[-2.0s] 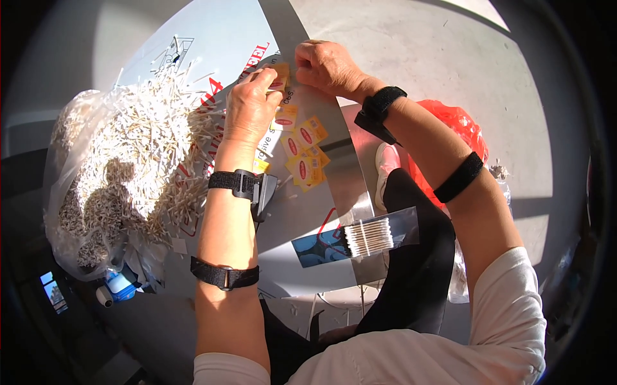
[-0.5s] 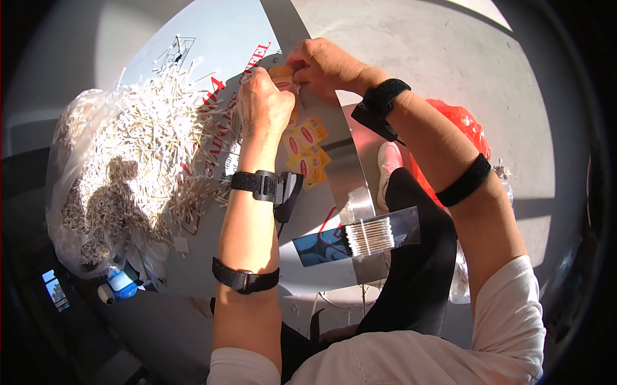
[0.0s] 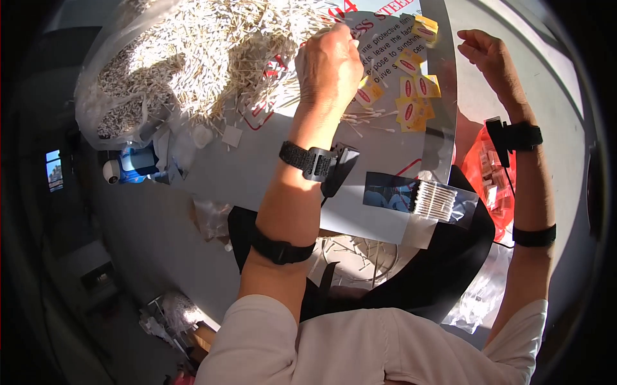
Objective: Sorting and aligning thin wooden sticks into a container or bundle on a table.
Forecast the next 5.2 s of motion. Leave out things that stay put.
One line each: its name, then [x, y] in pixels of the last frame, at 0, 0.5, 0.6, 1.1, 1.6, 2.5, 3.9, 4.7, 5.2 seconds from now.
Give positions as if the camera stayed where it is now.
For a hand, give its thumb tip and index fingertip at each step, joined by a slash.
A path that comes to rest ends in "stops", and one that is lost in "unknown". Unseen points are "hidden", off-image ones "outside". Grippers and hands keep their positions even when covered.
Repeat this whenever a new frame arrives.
yellow label card: hidden hidden hidden [382, 149] hidden hidden [400, 175] [410, 179] [420, 184]
yellow label card: hidden hidden hidden [388, 152] [422, 134] stops
left hand: [344, 48]/[338, 50] [230, 132]/[225, 133] [226, 133]/[224, 135] [370, 166]/[374, 165] [355, 75]/[354, 73] [340, 107]/[337, 92] [393, 167]/[392, 168] [398, 168]/[401, 170] [415, 177]/[415, 174]
right hand: [457, 46]/[455, 34] [418, 222]/[416, 207] [405, 225]/[402, 213] [384, 147]/[384, 151] [424, 137]/[434, 132] [415, 211]/[417, 209] [447, 186]/[446, 185] [435, 186]/[440, 182] [437, 188]/[441, 184]

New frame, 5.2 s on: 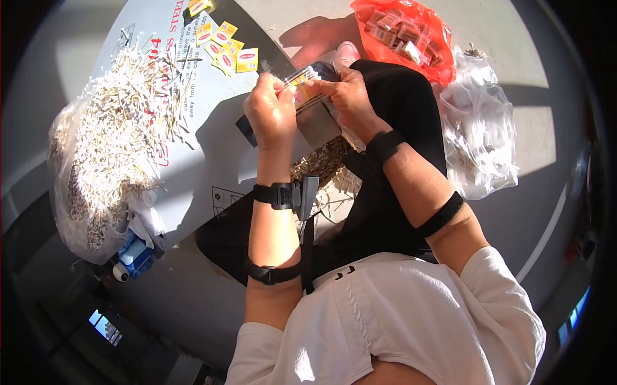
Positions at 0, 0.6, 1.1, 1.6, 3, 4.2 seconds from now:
clear plastic packet of cotton swabs: [307, 85] [304, 89] [303, 90] [307, 86] [291, 95] [291, 95]
left hand: [286, 91]/[280, 89] [318, 110]/[267, 91] [324, 112]/[272, 92] [331, 119]/[287, 89] [192, 125]/[187, 126] [219, 128]/[214, 118]
right hand: [306, 81]/[309, 75] [311, 64]/[308, 72] [313, 67]/[310, 73] [308, 71]/[310, 76] [243, 141]/[241, 139] [257, 140]/[253, 135]

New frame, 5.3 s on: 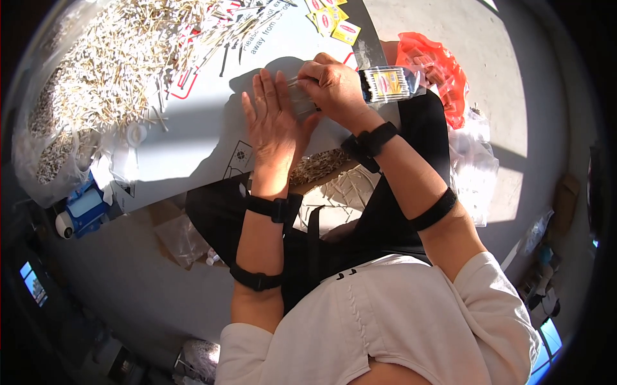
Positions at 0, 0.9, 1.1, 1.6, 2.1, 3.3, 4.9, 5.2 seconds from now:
left hand: [315, 113]/[279, 73] [311, 101]/[276, 65] [315, 106]/[281, 68] [288, 112]/[284, 95] [288, 106]/[285, 101] [270, 93]/[247, 74] [283, 86]/[264, 68] [263, 96]/[266, 87]
right hand: [301, 85]/[303, 80] [291, 70]/[291, 70] [297, 72]/[296, 73] [326, 87]/[325, 81] [324, 98]/[325, 88] [323, 77]/[318, 56] [328, 75]/[316, 61] [324, 84]/[320, 72]

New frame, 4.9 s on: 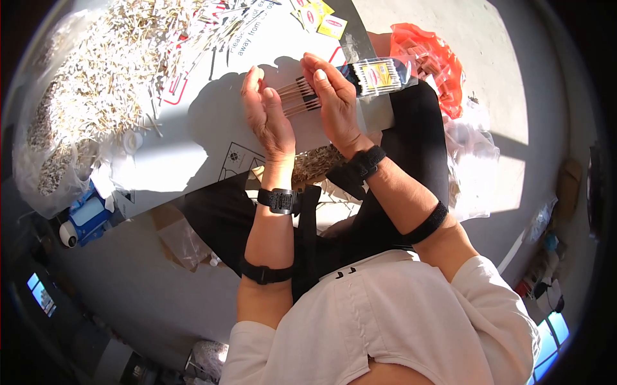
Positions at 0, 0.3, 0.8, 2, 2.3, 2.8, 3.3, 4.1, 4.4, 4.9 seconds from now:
single wooden cotton swab: hidden hidden hidden hidden hidden hidden hidden [266, 85] [276, 74] [287, 72]
left hand: [274, 85]/[255, 68] [256, 96]/[257, 87] [272, 103]/[273, 99] [261, 102]/[242, 78] [306, 122]/[265, 87] [246, 86]/[224, 77] [235, 85]/[235, 83] [258, 137]/[255, 137] [258, 84]/[259, 86] [271, 44]/[272, 36]
right hand: [318, 71]/[306, 57] [315, 80]/[310, 68] [307, 94]/[303, 84] [321, 74]/[310, 58] [321, 74]/[310, 59] stops

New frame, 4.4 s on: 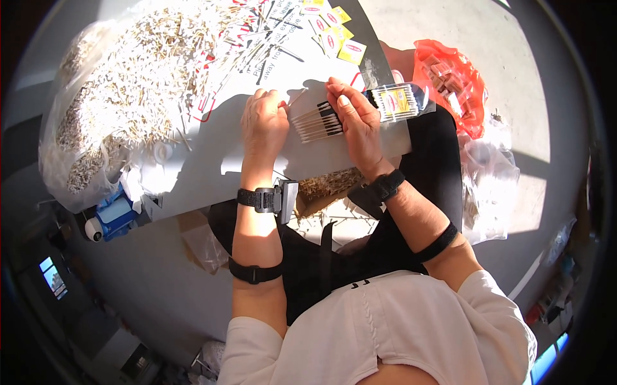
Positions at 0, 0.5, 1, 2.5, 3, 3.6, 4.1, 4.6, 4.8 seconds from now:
left hand: [280, 107]/[280, 108] [292, 68]/[292, 60] [272, 74]/[267, 66] [282, 104]/[280, 84] [301, 120]/[278, 92] unknown
right hand: [340, 98]/[330, 86] [339, 99]/[330, 88] [340, 99]/[331, 89] [337, 91]/[330, 75] [348, 90]/[340, 79] [343, 126]/[343, 123] [344, 122]/[341, 116] [343, 117]/[340, 111] [341, 113]/[337, 107]

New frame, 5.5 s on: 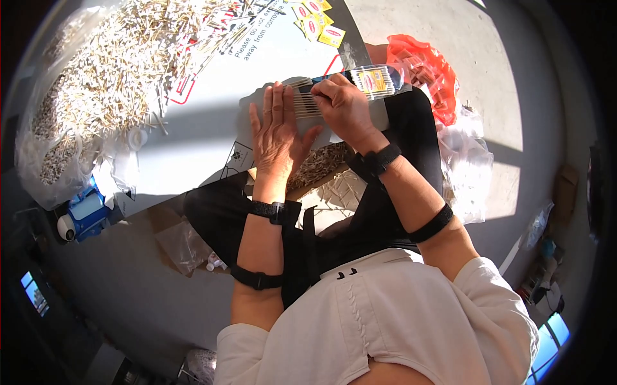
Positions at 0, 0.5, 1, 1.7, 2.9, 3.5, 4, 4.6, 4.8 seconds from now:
bunch of wooden cotton swabs: [305, 98] [303, 98] [309, 95] [343, 85] [351, 85] [363, 82] stops
right hand: [316, 97]/[314, 86] [315, 114]/[303, 82] [321, 110]/[305, 86] [359, 99]/[368, 64] [390, 62]/[378, 54] [379, 66]/[365, 61] [379, 67]/[364, 66] [377, 68]/[369, 72] [376, 69]/[368, 72]

